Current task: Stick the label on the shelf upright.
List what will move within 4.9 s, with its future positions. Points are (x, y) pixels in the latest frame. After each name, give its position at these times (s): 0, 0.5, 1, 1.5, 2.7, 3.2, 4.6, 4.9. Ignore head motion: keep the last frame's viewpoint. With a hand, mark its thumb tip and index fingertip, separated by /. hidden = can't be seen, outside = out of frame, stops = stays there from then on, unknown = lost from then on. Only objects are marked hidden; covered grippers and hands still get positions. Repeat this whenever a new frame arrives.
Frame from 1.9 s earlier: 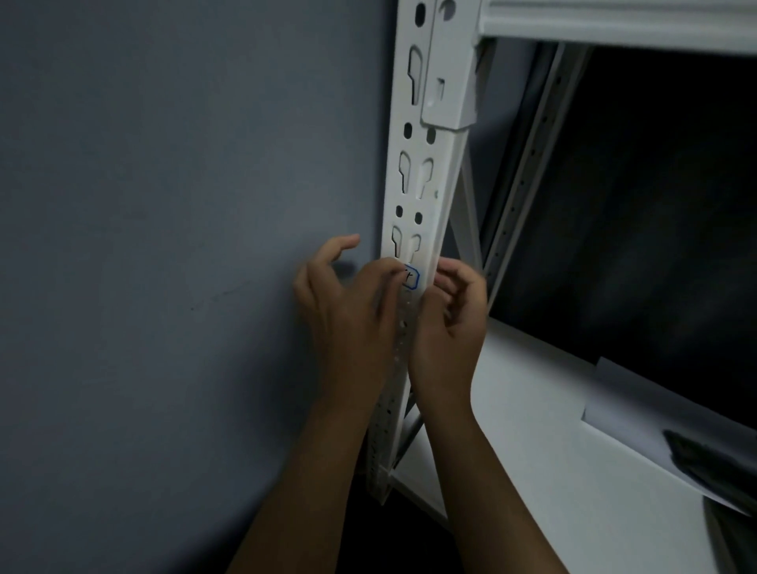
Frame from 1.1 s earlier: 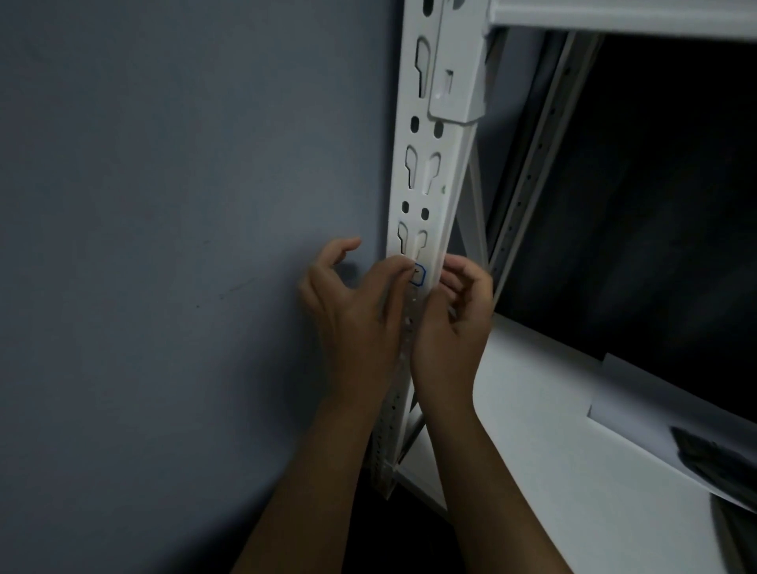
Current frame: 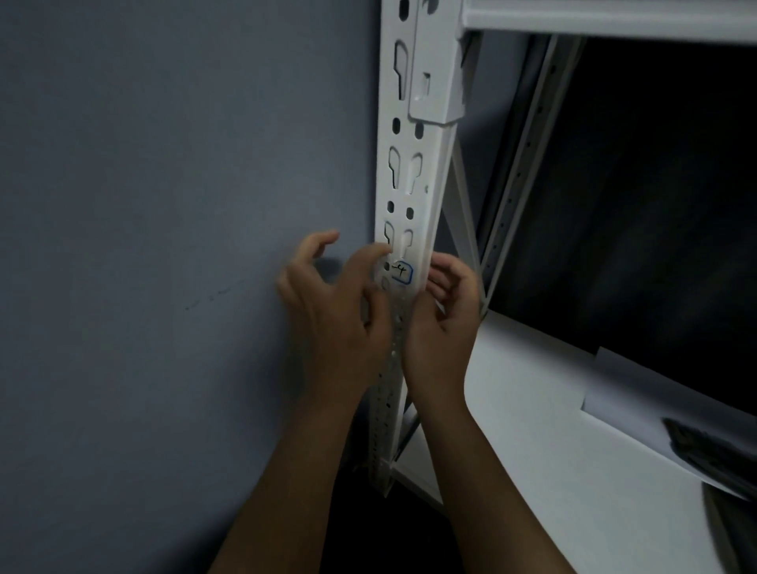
left hand: (364, 280)/(378, 246) (380, 272)/(380, 255) (392, 266)/(384, 259) (393, 259)/(381, 257) (396, 260)/(386, 259) (384, 263)/(378, 261) (369, 252)/(364, 244) (371, 251)/(374, 240)
right hand: (420, 285)/(429, 257) (420, 285)/(428, 259) (406, 267)/(429, 255) (403, 264)/(424, 256) (406, 264)/(423, 254) (406, 265)/(422, 254) (409, 266)/(422, 257) (408, 269)/(439, 238)

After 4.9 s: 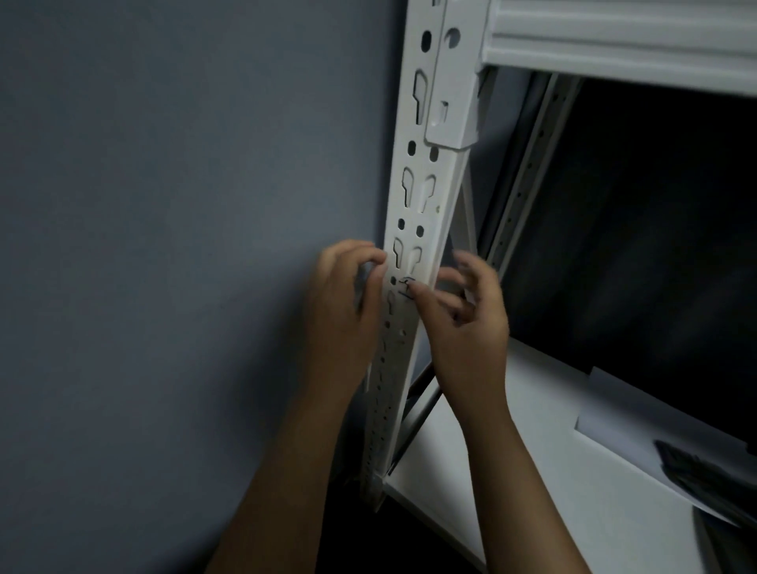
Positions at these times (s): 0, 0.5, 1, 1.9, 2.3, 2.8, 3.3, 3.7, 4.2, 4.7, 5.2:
small white label with blue border: (407, 286) hidden hidden (407, 289) (410, 290) (407, 291) (411, 289) (411, 290) (413, 290) (415, 293) (430, 307)
left hand: (379, 265)/(382, 255) (397, 282)/(400, 257) (389, 274)/(388, 262) (391, 278)/(387, 267) (392, 277)/(388, 268) (403, 286)/(399, 281) (399, 287)/(403, 290) (400, 285)/(405, 292) (400, 291)/(405, 295) (396, 287)/(404, 293) (371, 298)/(365, 275)
right hand: (415, 284)/(445, 255) (414, 289)/(415, 280) (415, 273)/(415, 270) (435, 276)/(424, 275) (430, 283)/(431, 273) (443, 285)/(434, 269) (458, 298)/(442, 282) (449, 309)/(440, 295) (448, 315)/(435, 295) (444, 299)/(426, 287) (443, 308)/(438, 297)

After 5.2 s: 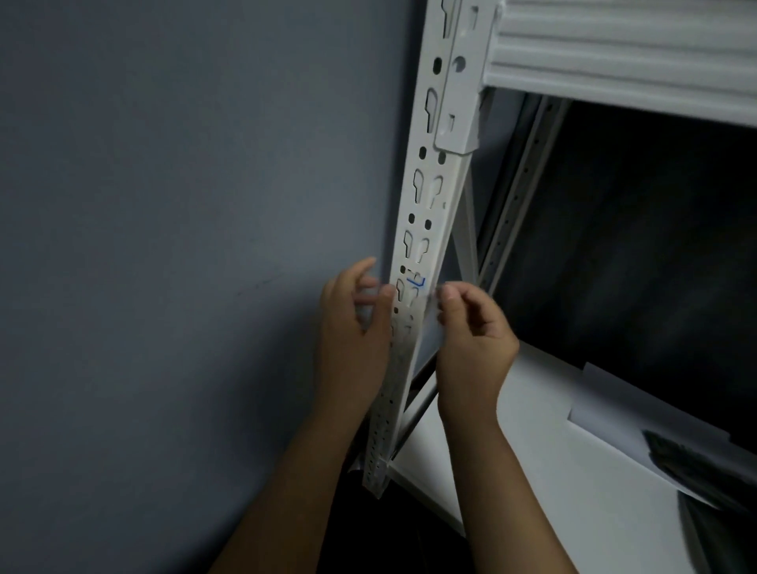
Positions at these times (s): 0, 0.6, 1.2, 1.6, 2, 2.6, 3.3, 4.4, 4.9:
small white label with blue border: (435, 291) (467, 244) (461, 248) (457, 251) (458, 251) (451, 250) (453, 252) stops
left hand: (385, 282)/(379, 262) (407, 275)/(403, 263) (406, 272)/(408, 269) (418, 269)/(421, 269) (408, 276)/(406, 271) (413, 269)/(412, 263) (416, 277)/(412, 272) (415, 275)/(411, 271) (414, 276)/(408, 277)
right hand: (447, 291)/(443, 282) (419, 277)/(470, 244) (428, 280)/(463, 247) (442, 284)/(461, 249) (447, 286)/(461, 251) (438, 288)/(454, 251) (434, 286)/(455, 251) (432, 282)/(452, 253) (439, 284)/(457, 249)

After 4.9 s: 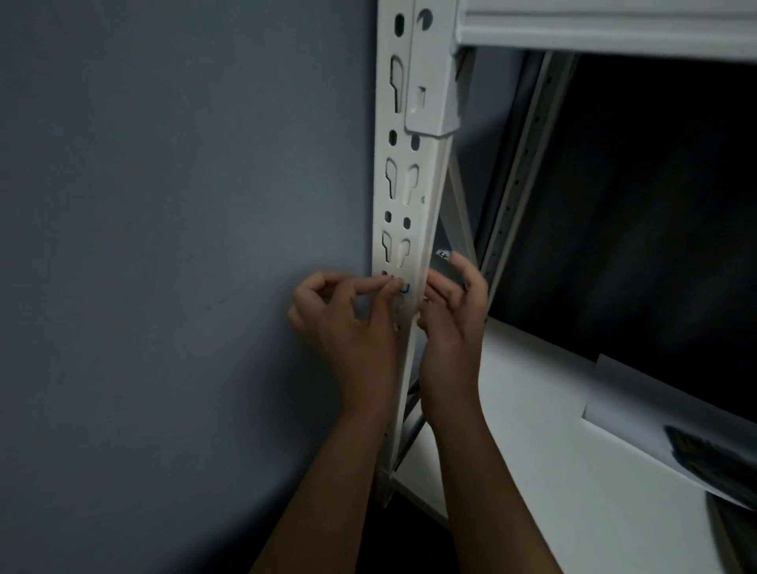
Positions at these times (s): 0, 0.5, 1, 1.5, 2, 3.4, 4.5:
left hand: (397, 282)/(390, 284) (397, 281)/(392, 278) (396, 279)/(390, 278) (395, 284)/(389, 283) (394, 283)/(389, 285) (390, 282)/(383, 280) (374, 268)/(374, 272)

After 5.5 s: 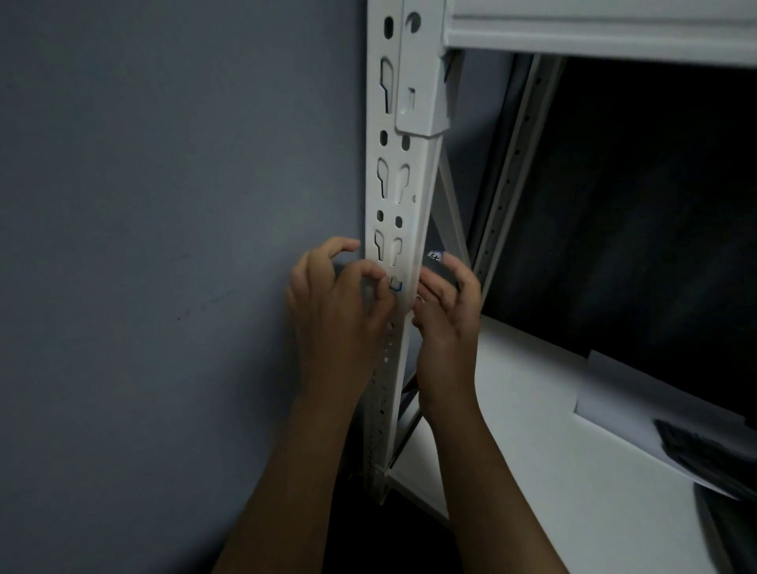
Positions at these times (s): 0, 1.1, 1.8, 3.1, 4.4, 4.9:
small white label with blue border: (435, 256) (433, 254) (385, 292) (424, 283) (417, 282) (415, 282)
left hand: (384, 279)/(379, 280) (375, 275)/(380, 273) (381, 301)/(387, 294) (378, 281)/(375, 281) stops
right hand: (410, 287)/(438, 251) (409, 292)/(433, 251) (388, 299)/(385, 285) (427, 284)/(423, 278) (420, 284)/(416, 279) (417, 285)/(415, 278)

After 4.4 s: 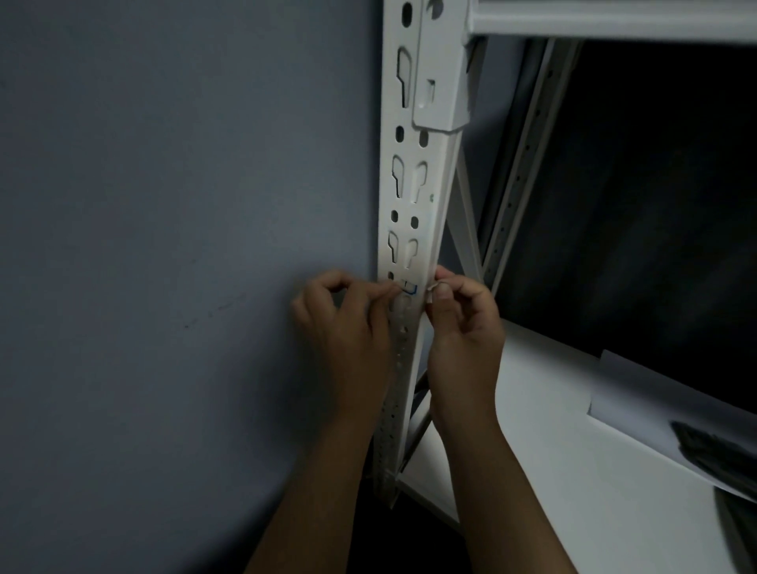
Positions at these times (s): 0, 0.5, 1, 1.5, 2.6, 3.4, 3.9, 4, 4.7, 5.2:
small white label with blue border: (433, 285) (431, 285) (433, 286) (434, 286) (431, 287) (432, 288) (433, 287) (433, 287) (431, 284) (399, 277)
right hand: (435, 287)/(432, 282) (433, 288)/(431, 281) (434, 287)/(433, 282) (435, 287)/(434, 282) (435, 289)/(432, 284) (438, 289)/(435, 285) (438, 289)/(435, 286) (438, 289)/(436, 285) (432, 287)/(431, 278) (409, 284)/(408, 267)

